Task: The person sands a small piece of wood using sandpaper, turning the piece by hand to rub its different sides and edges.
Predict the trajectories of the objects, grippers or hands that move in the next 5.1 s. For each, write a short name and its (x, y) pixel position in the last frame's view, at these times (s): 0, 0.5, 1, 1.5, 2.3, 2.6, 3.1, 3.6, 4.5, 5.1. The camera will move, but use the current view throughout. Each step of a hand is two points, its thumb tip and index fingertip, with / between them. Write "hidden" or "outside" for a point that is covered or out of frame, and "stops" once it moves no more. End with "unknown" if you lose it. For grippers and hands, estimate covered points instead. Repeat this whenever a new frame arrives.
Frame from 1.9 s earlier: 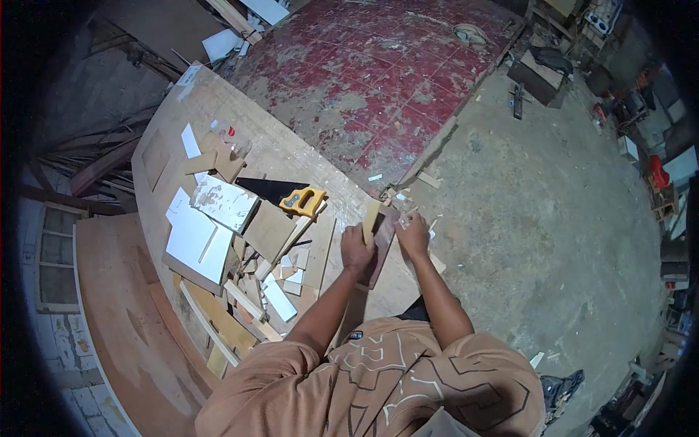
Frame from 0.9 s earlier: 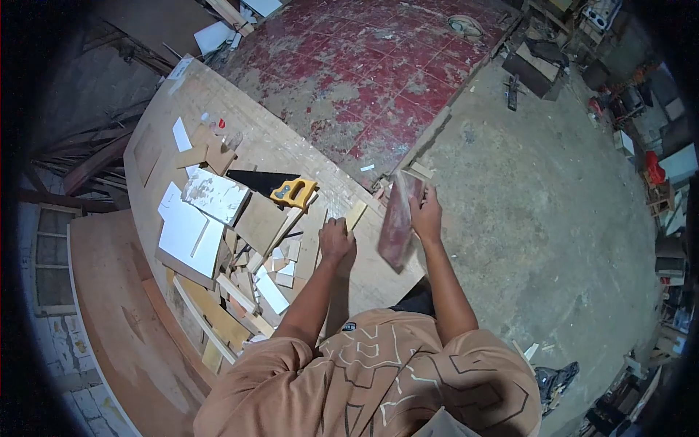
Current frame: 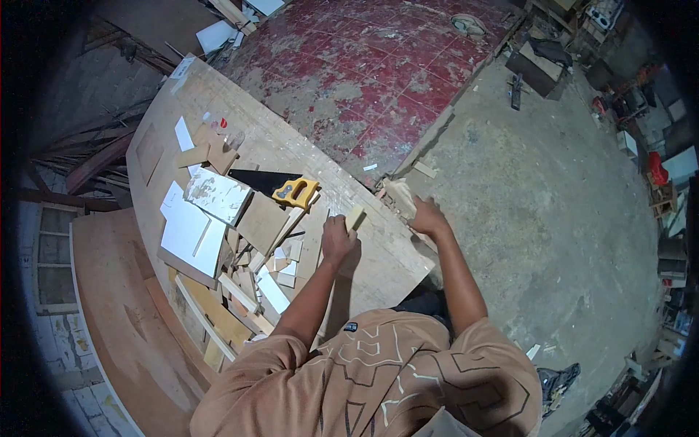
small pale wood strip: (354, 219) (323, 229) (338, 224) (367, 220) (381, 209) stops
sanding board with reddish sandpaper: (408, 210) (394, 225) (402, 235) (444, 196) (461, 215) (447, 216) (417, 217) (392, 202) (403, 216) (406, 214)
left hand: (351, 231)/(343, 221) (327, 241)/(316, 230) (341, 238)/(331, 226) (362, 233)/(357, 220) (368, 202)/(343, 193) (367, 199)/(345, 191) (367, 198)/(347, 188) (365, 200)/(347, 185) unknown
right hand: (411, 222)/(409, 194) (401, 224)/(397, 213) (411, 233)/(408, 223) (450, 193)/(456, 183) (472, 222)/(463, 208) (460, 217)/(446, 209) (409, 212)/(407, 203) (388, 199)/(387, 201) (399, 217)/(395, 201) (403, 210)/(398, 209)

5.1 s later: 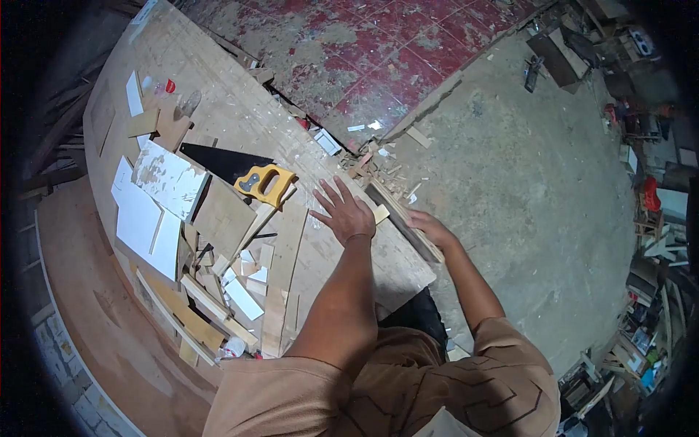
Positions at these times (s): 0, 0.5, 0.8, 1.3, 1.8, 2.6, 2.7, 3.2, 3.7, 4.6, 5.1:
sanding board with reddish sandpaper: (404, 221) (406, 216) (382, 187) (383, 184) (395, 204) (382, 168) (397, 165) (390, 203) (386, 193) (401, 215) (468, 213)
right hand: (402, 219)/(394, 210) (404, 212)/(395, 207) (372, 198)/(379, 172) (373, 197)/(374, 171) (389, 225)/(388, 195) (379, 167)/(381, 148) (397, 159)/(394, 149) (393, 197)/(387, 193) (394, 203)/(382, 186) (418, 224)/(399, 204) (480, 222)/(470, 197)

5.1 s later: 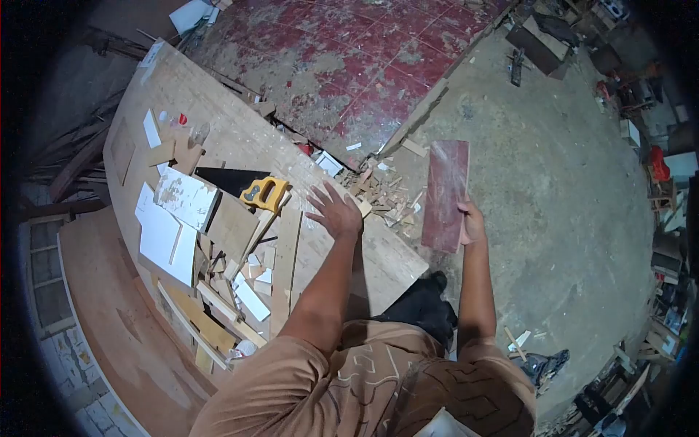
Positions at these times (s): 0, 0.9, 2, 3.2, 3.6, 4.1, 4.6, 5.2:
sanding board with reddish sandpaper: (446, 197) (441, 213) (393, 212) (394, 204) (387, 197) (375, 193) (375, 192) (387, 196)
left hand: (348, 195)/(325, 180) (362, 223)/(350, 210) (351, 198)/(330, 181) stops
right hand: (457, 202)/(447, 182) (445, 217)/(444, 197) (396, 210)/(389, 201) (399, 189)/(388, 195) (389, 195)/(381, 187) (383, 201)/(377, 186) (379, 200)/(371, 182) (386, 218)/(381, 195)

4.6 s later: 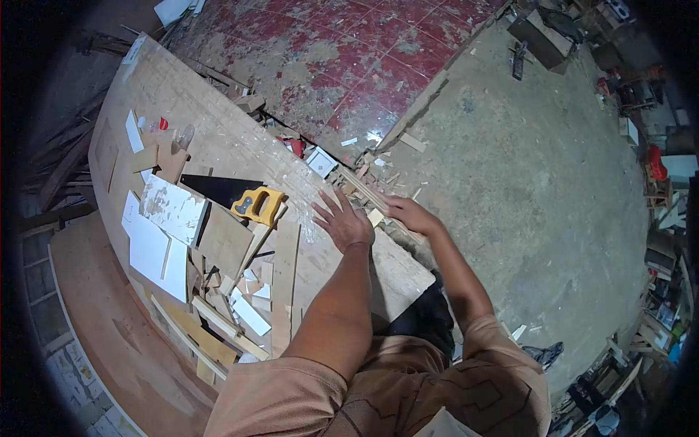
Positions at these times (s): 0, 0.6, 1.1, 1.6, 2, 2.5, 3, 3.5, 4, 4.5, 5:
sanding board with reddish sandpaper: (380, 203) (393, 208) (384, 185) (380, 202) (399, 219) (406, 228) (394, 213) (387, 207) (381, 208) (381, 210) (389, 208)
right hand: (384, 213)/(374, 192) (392, 232)/(386, 207) (380, 189)/(380, 165) (374, 203)/(369, 191) (392, 216)/(388, 214) (397, 207)/(392, 215) (383, 206)/(382, 210) (369, 204)/(374, 207) (362, 217)/(373, 210) (364, 217)/(373, 209) (369, 216)/(378, 210)

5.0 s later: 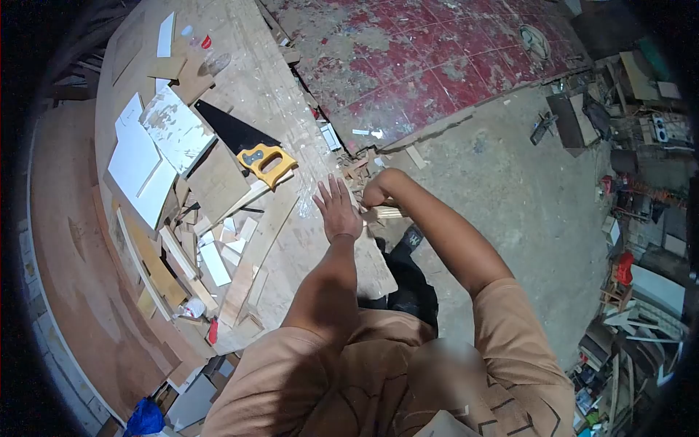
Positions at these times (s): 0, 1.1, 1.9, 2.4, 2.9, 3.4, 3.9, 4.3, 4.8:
sanding board with reddish sandpaper: (384, 213) (409, 214) (368, 214) (375, 206) (386, 211) (390, 207) (390, 213) (395, 217) (398, 224)
right hand: (365, 213)/(373, 210) (383, 198)/(389, 204) (363, 212)/(370, 213) (360, 209)/(361, 207) (374, 212)/(372, 210) (364, 205)/(368, 205) (365, 205)/(371, 207) (371, 193)/(376, 210) (391, 198)/(390, 217)

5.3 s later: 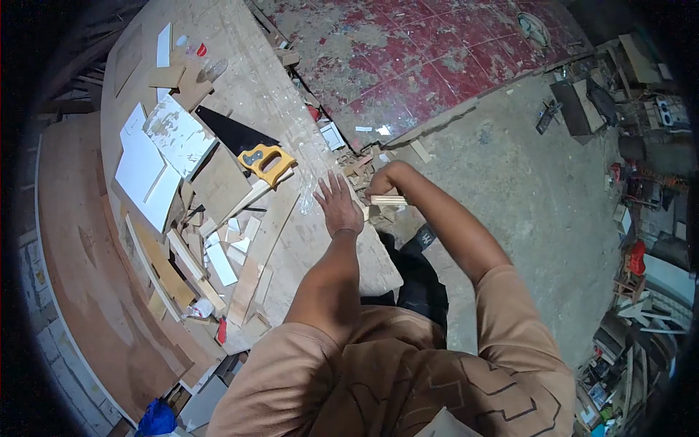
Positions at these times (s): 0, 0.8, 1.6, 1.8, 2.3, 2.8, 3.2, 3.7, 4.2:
sanding board with reddish sandpaper: (388, 201) (381, 202) (394, 203) (388, 204) (391, 212) (397, 223) (385, 206) (392, 218) (390, 202)
right hand: (362, 202)/(371, 202) (362, 208)/(372, 201) (368, 194)/(378, 203) (362, 195)/(375, 200) (373, 191)/(385, 202) (380, 195)/(387, 209) (385, 189)/(377, 197) (378, 206)/(381, 202) (365, 199)/(377, 196)

